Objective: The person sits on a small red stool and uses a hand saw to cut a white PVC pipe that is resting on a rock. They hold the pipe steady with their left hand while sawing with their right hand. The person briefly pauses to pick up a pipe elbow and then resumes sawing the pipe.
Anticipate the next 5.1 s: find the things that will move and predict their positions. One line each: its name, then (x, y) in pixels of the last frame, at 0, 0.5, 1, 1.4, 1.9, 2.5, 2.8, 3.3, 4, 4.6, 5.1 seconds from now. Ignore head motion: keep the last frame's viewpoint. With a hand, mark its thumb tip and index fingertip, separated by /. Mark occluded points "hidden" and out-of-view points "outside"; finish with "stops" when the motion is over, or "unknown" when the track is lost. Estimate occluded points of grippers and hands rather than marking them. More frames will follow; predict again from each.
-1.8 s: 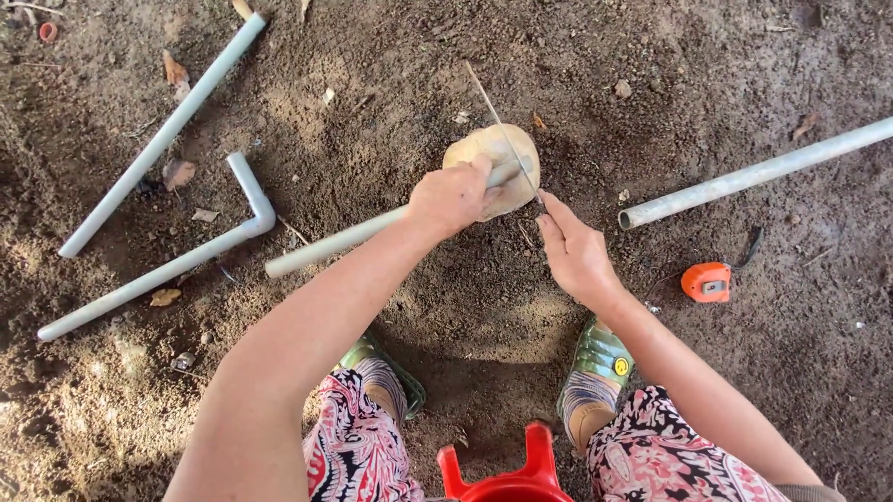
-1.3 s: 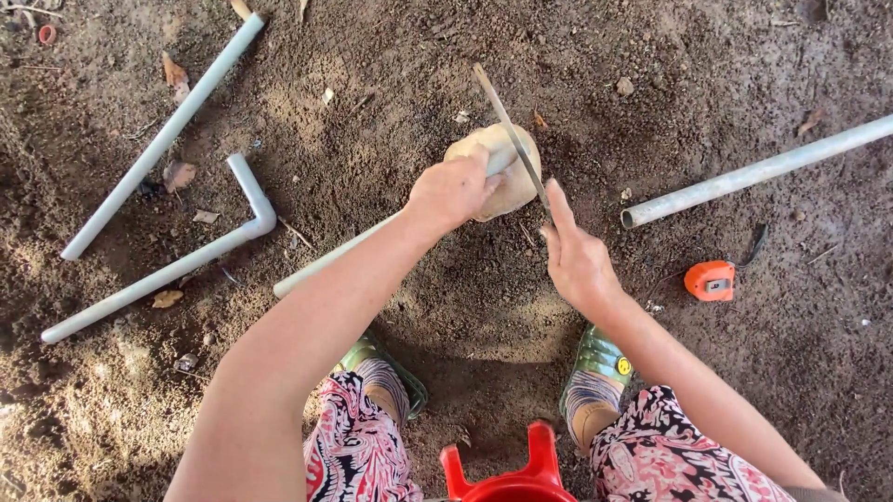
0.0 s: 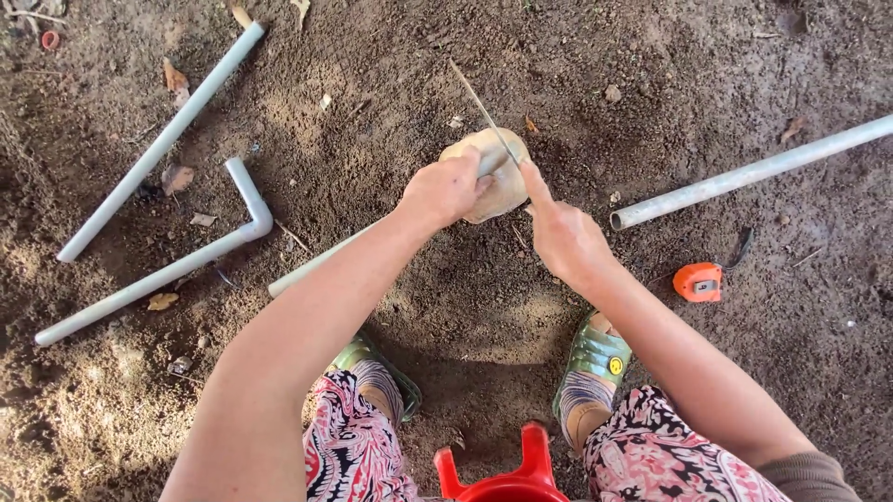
thin hand saw with black handle: (504, 144) (499, 135) (499, 132) (497, 129) (501, 135) (495, 128) (485, 117) (481, 109) (494, 126) (466, 95) (473, 100)
right hand: (533, 210)/(530, 165) (531, 206)/(526, 160) (526, 205)/(521, 155) (531, 207)/(527, 158) (535, 218)/(545, 164) (551, 215)/(541, 199) (541, 204)/(532, 187) (538, 202)/(529, 184) (549, 218)/(541, 200) (535, 195)/(531, 174) (531, 184)/(528, 164)

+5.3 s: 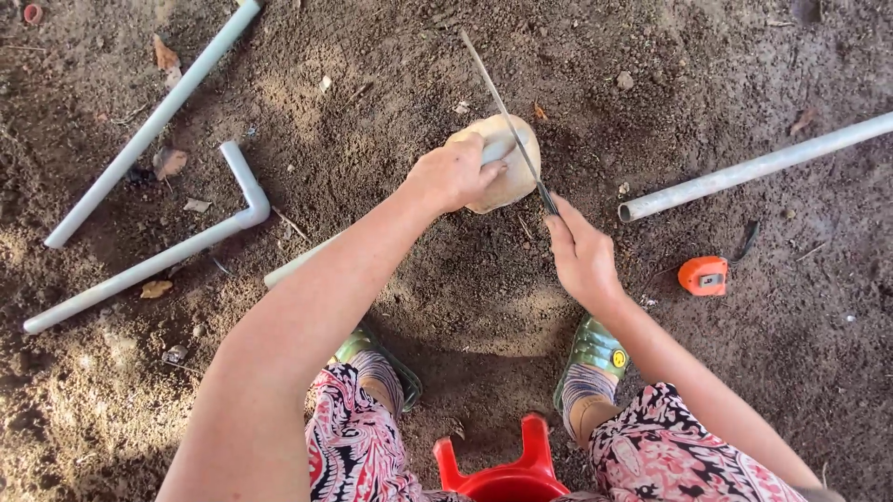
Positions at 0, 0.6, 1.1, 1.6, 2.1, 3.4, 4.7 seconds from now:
thin hand saw with black handle: (508, 119) (508, 122) (503, 113) (501, 108) (503, 110) (513, 130) (480, 78)
right hand: (552, 218)/(550, 197) (549, 221)/(550, 197) (551, 206)/(549, 183) (545, 202)/(545, 178) (546, 203)/(544, 182) (554, 220)/(554, 202) (532, 182)/(532, 163)

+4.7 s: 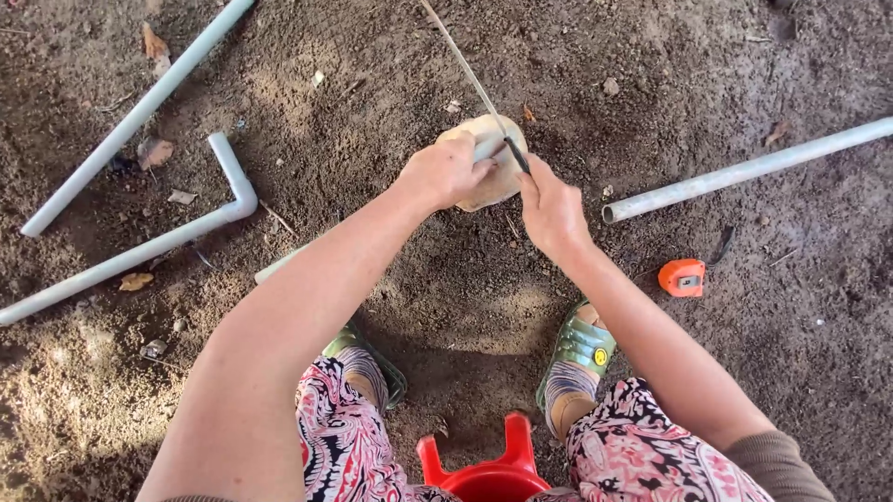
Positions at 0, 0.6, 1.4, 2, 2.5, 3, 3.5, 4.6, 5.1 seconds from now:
thin hand saw with black handle: (472, 78) (492, 106) (471, 82) (480, 88) (482, 91) (489, 102) (491, 101) (532, 96) (508, 143)
right hand: (522, 181)/(522, 162) (534, 200)/(531, 183) (524, 175)/(525, 156) (531, 192)/(531, 175) (533, 195)/(531, 178) (532, 200)/(532, 183) (534, 202)/(533, 184) (588, 212)/(574, 200) (563, 229)/(553, 212)

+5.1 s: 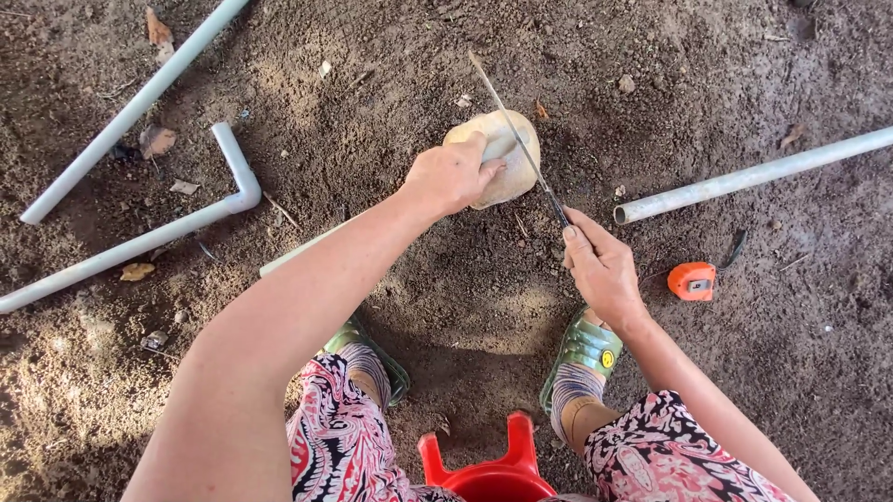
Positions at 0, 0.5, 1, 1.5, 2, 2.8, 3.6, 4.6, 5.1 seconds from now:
thin hand saw with black handle: (519, 141) (494, 100) (497, 100) (499, 103) (506, 114) (484, 84) (506, 106) (486, 86) (480, 78)
right hand: (572, 231)/(562, 213) (547, 197)/(544, 175) (543, 199)/(543, 177) (539, 200)/(538, 180) (545, 214)/(542, 196) (536, 185)/(534, 168) (546, 207)/(543, 189) (540, 191)/(538, 172) (535, 182)/(536, 163)

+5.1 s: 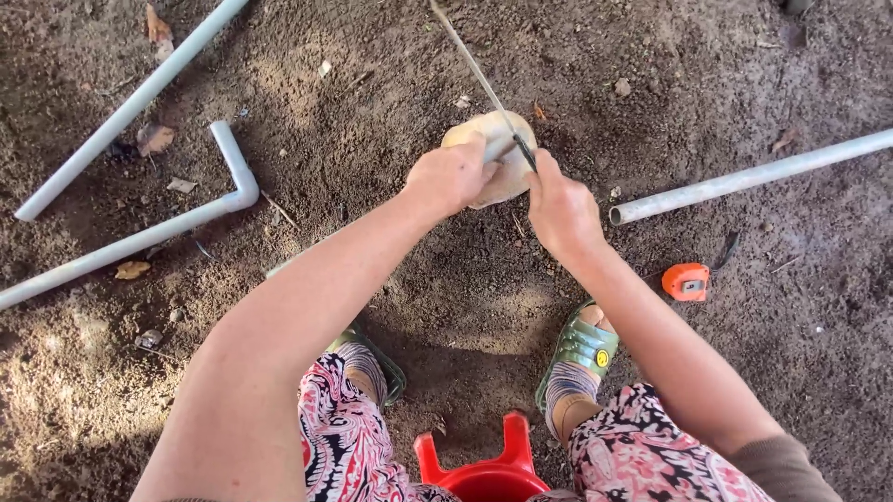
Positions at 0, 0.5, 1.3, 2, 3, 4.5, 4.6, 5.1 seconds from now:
thin hand saw with black handle: (480, 77) (483, 82) (519, 134) (527, 93) (503, 110) (476, 71) (491, 89) (505, 111)
left hand: (496, 171)/(477, 163) (495, 168)/(476, 162) (501, 165)/(484, 166) (484, 160)/(461, 167) (482, 168)/(462, 176) (480, 171)/(461, 175) (483, 172)/(463, 175) (479, 167)/(461, 168)
right hand: (534, 180)/(534, 161) (534, 180)/(531, 162) (552, 226)/(560, 206) (570, 212)/(571, 184) (548, 216)/(543, 175) (534, 187)/(528, 146) (535, 199)/(532, 158) (545, 215)/(544, 173)

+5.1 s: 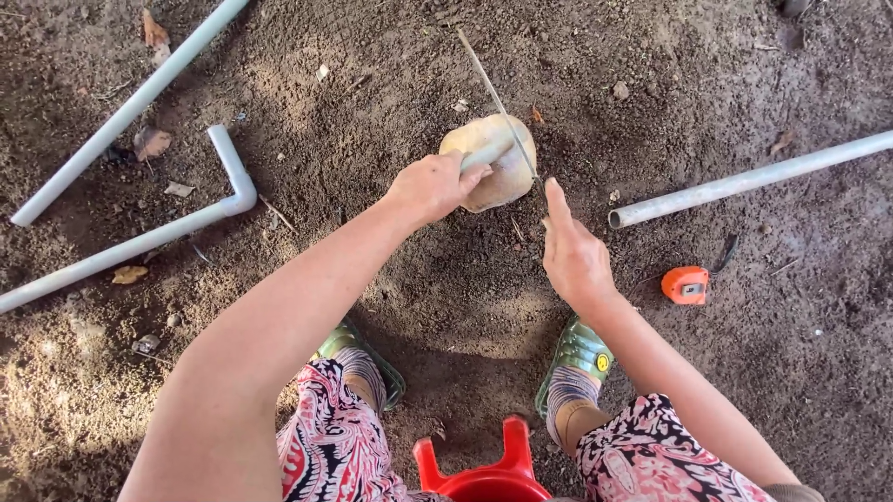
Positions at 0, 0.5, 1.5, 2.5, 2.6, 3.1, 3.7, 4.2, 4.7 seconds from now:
thin hand saw with black handle: (507, 119) (500, 109) (497, 101) (493, 93) (504, 109) (507, 110) (491, 86) stops
right hand: (545, 222)/(544, 180) (542, 212)/(541, 170) (547, 202)/(542, 161) (541, 199)/(539, 157) (546, 213)/(546, 173) (550, 213)/(549, 174) (538, 194)/(535, 152) stops

